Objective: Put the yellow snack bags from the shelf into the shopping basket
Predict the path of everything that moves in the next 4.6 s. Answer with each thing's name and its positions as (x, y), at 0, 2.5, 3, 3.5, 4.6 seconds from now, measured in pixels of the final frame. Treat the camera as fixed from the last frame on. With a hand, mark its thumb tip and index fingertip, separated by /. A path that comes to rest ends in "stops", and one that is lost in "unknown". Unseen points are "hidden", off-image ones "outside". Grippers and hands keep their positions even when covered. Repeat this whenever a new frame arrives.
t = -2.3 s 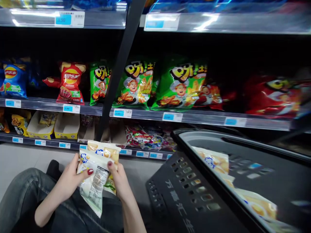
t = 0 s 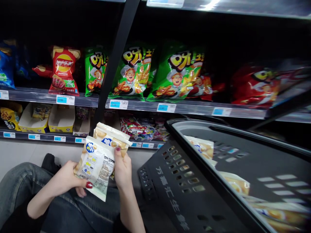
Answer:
yellow snack bag: (96, 168) (93, 161) (94, 166) stops
left hand: (92, 183)/(89, 180) (89, 174)/(84, 168) (92, 180)/(87, 170) (91, 181)/(87, 170) (90, 182)/(85, 171)
right hand: (116, 146)/(108, 140) (120, 145)/(102, 143) (105, 146)/(99, 150) stops

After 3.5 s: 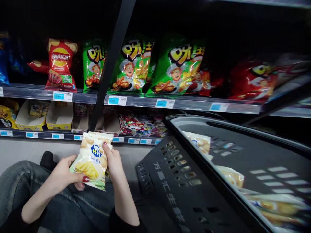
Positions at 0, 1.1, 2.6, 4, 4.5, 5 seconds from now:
yellow snack bag: (91, 162) (91, 162) (78, 165) (73, 163) (63, 151) (68, 154)
yellow snack bag: hidden hidden hidden (93, 163) (80, 152) (86, 153)
left hand: (89, 178)/(86, 167) (88, 179)/(83, 168) (75, 150)/(72, 138) (71, 163)/(78, 152) (64, 152)/(68, 145) (68, 154)/(71, 148)
right hand: (103, 142)/(97, 146) (104, 142)/(97, 145) (93, 144)/(88, 141) (92, 147)/(90, 142) (120, 140)/(119, 137) (113, 142)/(116, 140)

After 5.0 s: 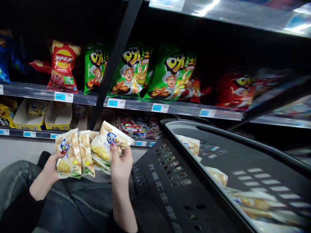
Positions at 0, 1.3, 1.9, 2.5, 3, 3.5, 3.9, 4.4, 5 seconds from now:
yellow snack bag: (68, 154) (61, 148) (56, 149) (73, 155) (82, 156) (92, 157) (80, 155) (67, 146) (69, 146)
yellow snack bag: (110, 146) (138, 177) (143, 176) (108, 187) (83, 166) (71, 162) (66, 158) (55, 148) (56, 150)
yellow snack bag: (94, 150) (84, 142) (78, 142) hidden hidden hidden (106, 149) (133, 163) (149, 165)
yellow snack bag: (86, 153) (75, 150) (68, 151) hidden hidden hidden (90, 157) (77, 144) (79, 145)
left hand: (67, 154)/(71, 148) (62, 150)/(64, 145) (57, 150)/(60, 139) (72, 152)/(73, 144) (80, 159)/(84, 151) (68, 163)/(78, 149) (63, 159)/(68, 148) (53, 150)/(55, 134) (54, 150)/(55, 137)
right hand: (112, 143)/(114, 141) (123, 146)/(122, 151) (121, 147)/(127, 149) (114, 150)/(112, 153) (100, 150)/(98, 147) (100, 149)/(101, 145) (106, 146)/(106, 142) (123, 148)/(116, 149) (128, 148)/(128, 153)

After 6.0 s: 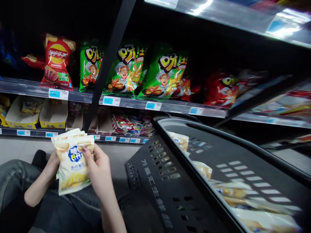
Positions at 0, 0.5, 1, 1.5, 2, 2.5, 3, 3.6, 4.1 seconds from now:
yellow snack bag: hidden hidden (82, 153) (76, 138) (75, 137) (75, 137) (75, 137) hidden hidden
yellow snack bag: hidden hidden (77, 148) (70, 143) (67, 141) (68, 141) (68, 141) hidden hidden
yellow snack bag: (74, 164) (73, 160) (66, 159) (56, 147) (53, 145) (54, 145) (54, 144) (68, 149) hidden
yellow snack bag: hidden hidden (91, 154) (104, 147) (141, 177) (130, 157) (138, 174) (108, 170) (74, 157)
right hand: (85, 148)/(82, 152) (83, 146)/(83, 149) (92, 145)/(91, 145) (113, 142)/(113, 137) (122, 150)/(116, 155) (108, 144)/(109, 140) (118, 151)/(109, 157) (110, 149)/(108, 143) (84, 146)/(86, 144)

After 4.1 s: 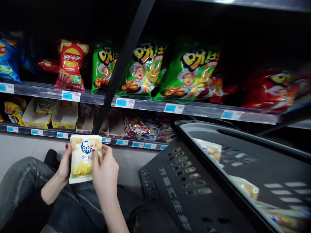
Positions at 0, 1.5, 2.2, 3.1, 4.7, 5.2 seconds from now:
yellow snack bag: hidden (144, 167) (135, 164) (147, 182) (151, 172) (95, 167)
yellow snack bag: (85, 159) (65, 147) (65, 146) (66, 146) (66, 147) (74, 154)
left hand: (76, 146)/(85, 141) (61, 150)/(68, 143) (61, 149)/(67, 142) (61, 150)/(67, 141) (62, 150)/(65, 141) (80, 156)/(80, 143)
right hand: (96, 149)/(97, 146) (138, 149)/(128, 151) (120, 148)/(117, 154) (124, 159)/(117, 171) (127, 148)/(130, 155) (106, 151)/(105, 155)

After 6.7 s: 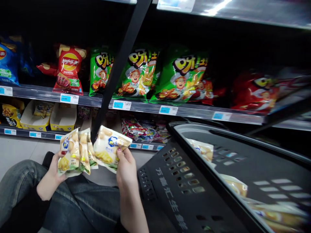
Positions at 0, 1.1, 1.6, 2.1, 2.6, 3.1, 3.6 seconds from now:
yellow snack bag: (69, 153) (60, 151) (77, 168) (74, 172) (79, 164) (77, 161) (67, 154)
yellow snack bag: (110, 149) (133, 165) (120, 166) (109, 167) (104, 151) (103, 163) (91, 145)
yellow snack bag: (91, 154) (83, 148) (104, 168) (101, 173) (99, 165) (123, 148) (153, 172)
yellow snack bag: (84, 152) (73, 152) (95, 169) (91, 176) (95, 165) (93, 162) (81, 156)
left hand: (66, 154)/(70, 149) (57, 154)/(60, 148) (74, 170)/(81, 161) (71, 170)/(84, 163) (76, 165)/(82, 158) (76, 160)/(81, 156) (66, 155)/(69, 149)
right hand: (116, 148)/(115, 144) (115, 148)/(112, 156) unknown

